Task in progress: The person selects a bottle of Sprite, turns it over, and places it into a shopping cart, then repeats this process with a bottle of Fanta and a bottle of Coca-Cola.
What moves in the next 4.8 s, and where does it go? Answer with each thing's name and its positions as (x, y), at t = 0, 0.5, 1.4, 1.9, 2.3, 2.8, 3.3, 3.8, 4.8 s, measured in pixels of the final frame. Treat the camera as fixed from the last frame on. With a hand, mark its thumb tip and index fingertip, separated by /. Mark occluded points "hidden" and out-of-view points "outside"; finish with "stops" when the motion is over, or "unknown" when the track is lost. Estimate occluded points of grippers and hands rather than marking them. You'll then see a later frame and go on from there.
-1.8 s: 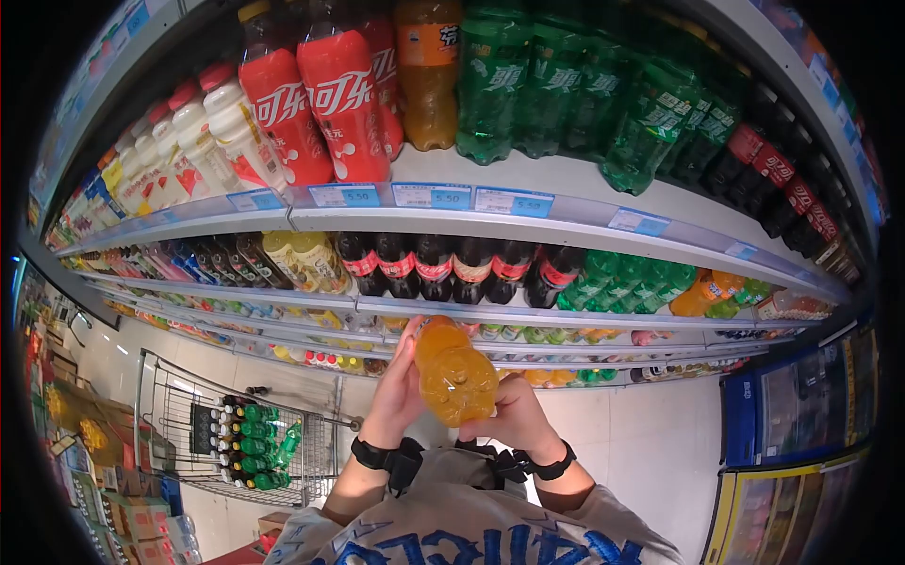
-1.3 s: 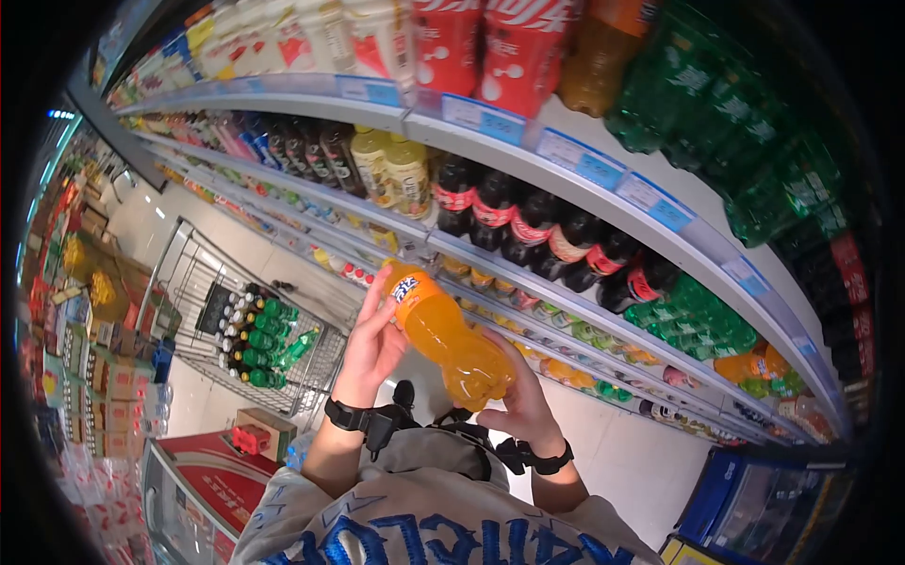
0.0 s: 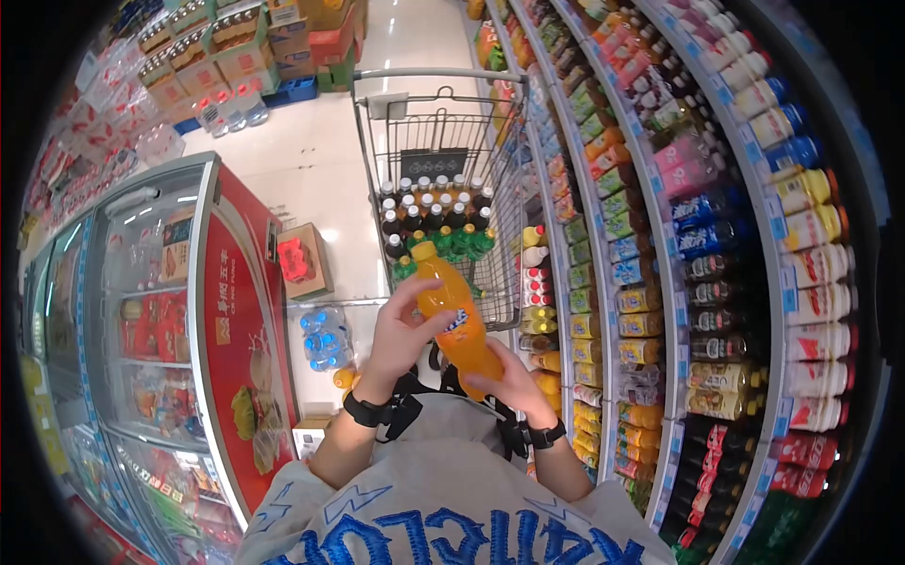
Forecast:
orange Fanta bottle: (452, 316) (490, 265) (491, 266) (482, 259) (455, 263) (450, 265) (445, 262) stops
green Sprite bottle: (443, 280) (443, 280) (442, 280) (445, 281) (430, 270) (425, 266) stops
left hand: (449, 315)/(441, 281) (499, 273)/(504, 261) (463, 272)/(459, 280) (443, 266)/(446, 273) (418, 258)/(431, 263) (419, 268)/(425, 268) (434, 265)/(422, 272) (432, 263)/(423, 271) (441, 323)/(435, 318)
right hand: (467, 379)/(470, 340) (484, 280)/(496, 244) (486, 270)/(496, 250) (476, 263)/(487, 245) (452, 266)/(459, 247) (441, 266)/(451, 250) (443, 265)/(450, 246) (440, 267)/(453, 248) (472, 321)/(475, 316)

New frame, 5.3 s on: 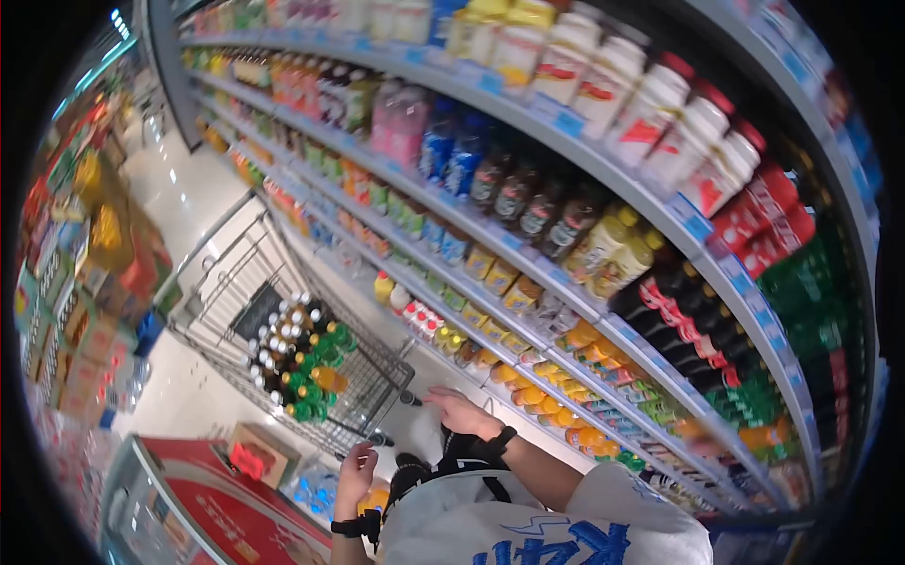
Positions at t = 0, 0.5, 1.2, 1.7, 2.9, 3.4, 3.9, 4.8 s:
red Coca-Cola bottle with yellow cap: (779, 242) (779, 242) (779, 242) (783, 226) (655, 341) (682, 346) (685, 364) (686, 360)
left hand: (376, 455)/(372, 445) (494, 384)/(515, 366) (775, 297)/(784, 259) (781, 295)/(781, 247) (683, 362)/(674, 315) (684, 356)/(683, 326) (691, 361)/(701, 345) (699, 362)/(701, 344)
right hand: (445, 413)/(425, 398) (574, 363)/(565, 350) (783, 284)/(808, 274) (775, 263)/(794, 255) (710, 416)/(667, 383) (706, 434)/(709, 394) (729, 424)/(688, 401) (720, 426)/(690, 397)

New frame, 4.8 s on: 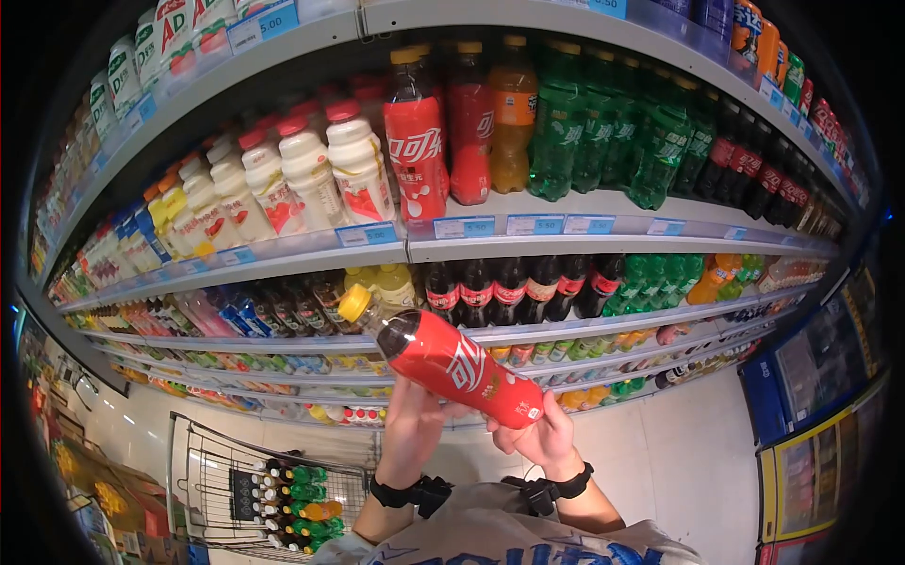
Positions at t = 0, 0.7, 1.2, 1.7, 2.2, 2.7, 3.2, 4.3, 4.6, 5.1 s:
red Coca-Cola bottle with yellow cap: (450, 362) (426, 370) (430, 358) (441, 360) (446, 346) (436, 367) (444, 360) (494, 426) (496, 419) (477, 396)
left hand: (413, 381)/(431, 349) (435, 402)/(423, 351) (440, 396)/(416, 352) (434, 392)/(426, 359) (441, 391)/(433, 351) (439, 400)/(431, 361) (432, 396)/(432, 360) (458, 425)/(485, 383) (464, 427)/(481, 382) (456, 395)/(426, 346)
right hand: (558, 386)/(496, 383) (536, 381)/(476, 391) (532, 411)/(505, 367) (559, 392)/(487, 400) (535, 419)/(503, 394) (551, 388)/(489, 397) (551, 417)/(504, 380) (472, 459)/(468, 406) (476, 455)/(474, 410) (493, 470)/(481, 426)

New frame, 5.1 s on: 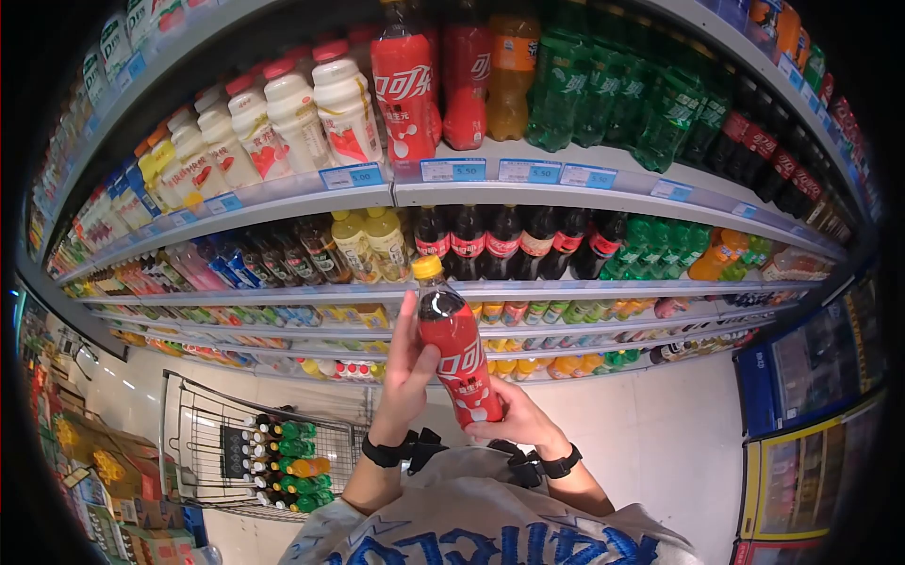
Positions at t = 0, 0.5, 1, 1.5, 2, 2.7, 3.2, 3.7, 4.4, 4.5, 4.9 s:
red Coca-Cola bottle with yellow cap: (455, 349) (493, 370) (504, 377) (445, 408) (307, 494) (271, 521) (282, 470) (308, 453) stops
left hand: (434, 346)/(406, 293) (446, 332)/(458, 311) (470, 351)/(493, 342) (401, 406)/(392, 388) (258, 510)/(238, 495) (231, 550)/(232, 542) (258, 473)/(250, 469) (284, 448)/(278, 447) (287, 445)/(281, 448) (284, 445)/(278, 451) (285, 452)/(281, 460)
right hand: (471, 432)/(461, 383) (575, 428)/(529, 346) (599, 423)/(541, 345) (501, 448)/(474, 384) (340, 509)/(328, 495) (268, 497)/(272, 502) (271, 445)/(275, 452) (295, 441)/(298, 449) (299, 441)/(305, 448) stops

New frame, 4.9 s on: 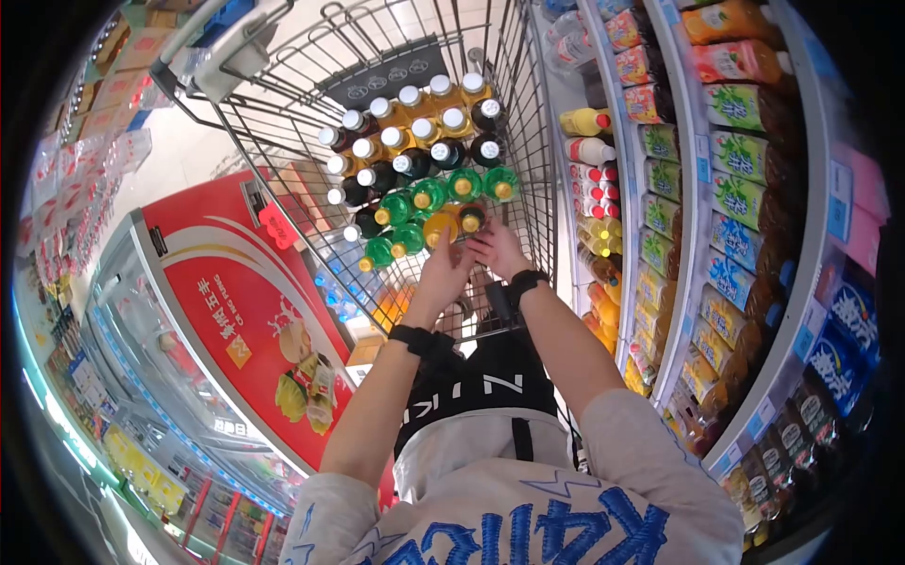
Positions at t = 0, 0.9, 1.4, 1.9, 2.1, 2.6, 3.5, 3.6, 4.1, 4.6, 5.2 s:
left hand: (474, 256)/(445, 226) (454, 456)/(457, 431) (538, 530)/(549, 514) outside/(643, 564) outside outside unknown
right hand: (493, 214)/(477, 222) (497, 456)/(494, 432) (567, 507)/(565, 492) (621, 550)/(626, 538) outside outside unknown

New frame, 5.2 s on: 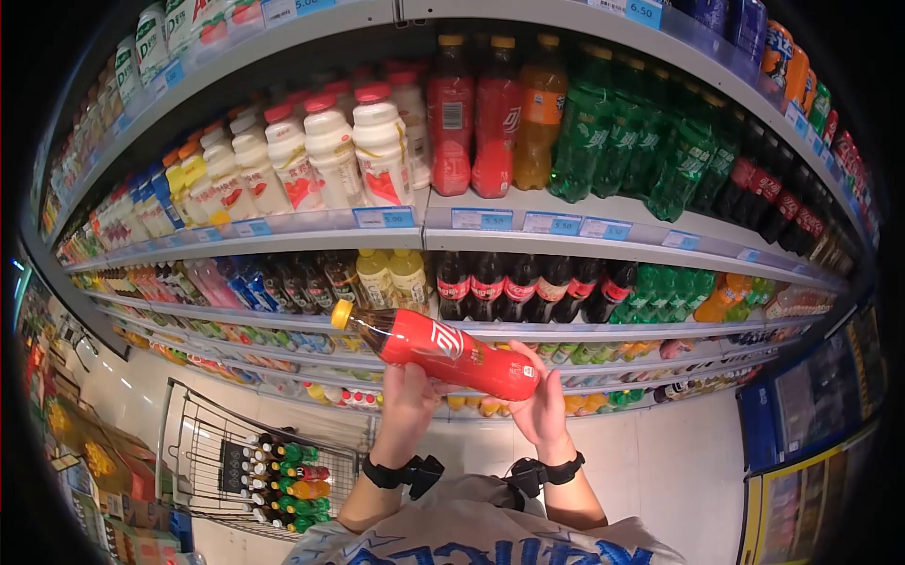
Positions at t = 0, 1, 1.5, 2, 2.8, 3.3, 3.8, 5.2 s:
red Coca-Cola bottle with yellow cap: (443, 352) (450, 346) (450, 342) (449, 335) (453, 336) (454, 340) (462, 326) (467, 360)
left hand: (410, 362)/(425, 335) (413, 365)/(426, 332) (422, 357)/(430, 326) (426, 359)/(428, 331) (449, 371)/(440, 335) (444, 369)/(449, 347) (441, 355)/(445, 333) (468, 360)/(431, 297)
right hand: (557, 371)/(525, 342) (550, 378)/(492, 375) (538, 398)/(505, 360) (544, 381)/(495, 373) (538, 386)/(483, 379) (540, 400)/(504, 363) (530, 410)/(496, 372) (479, 438)/(481, 381)

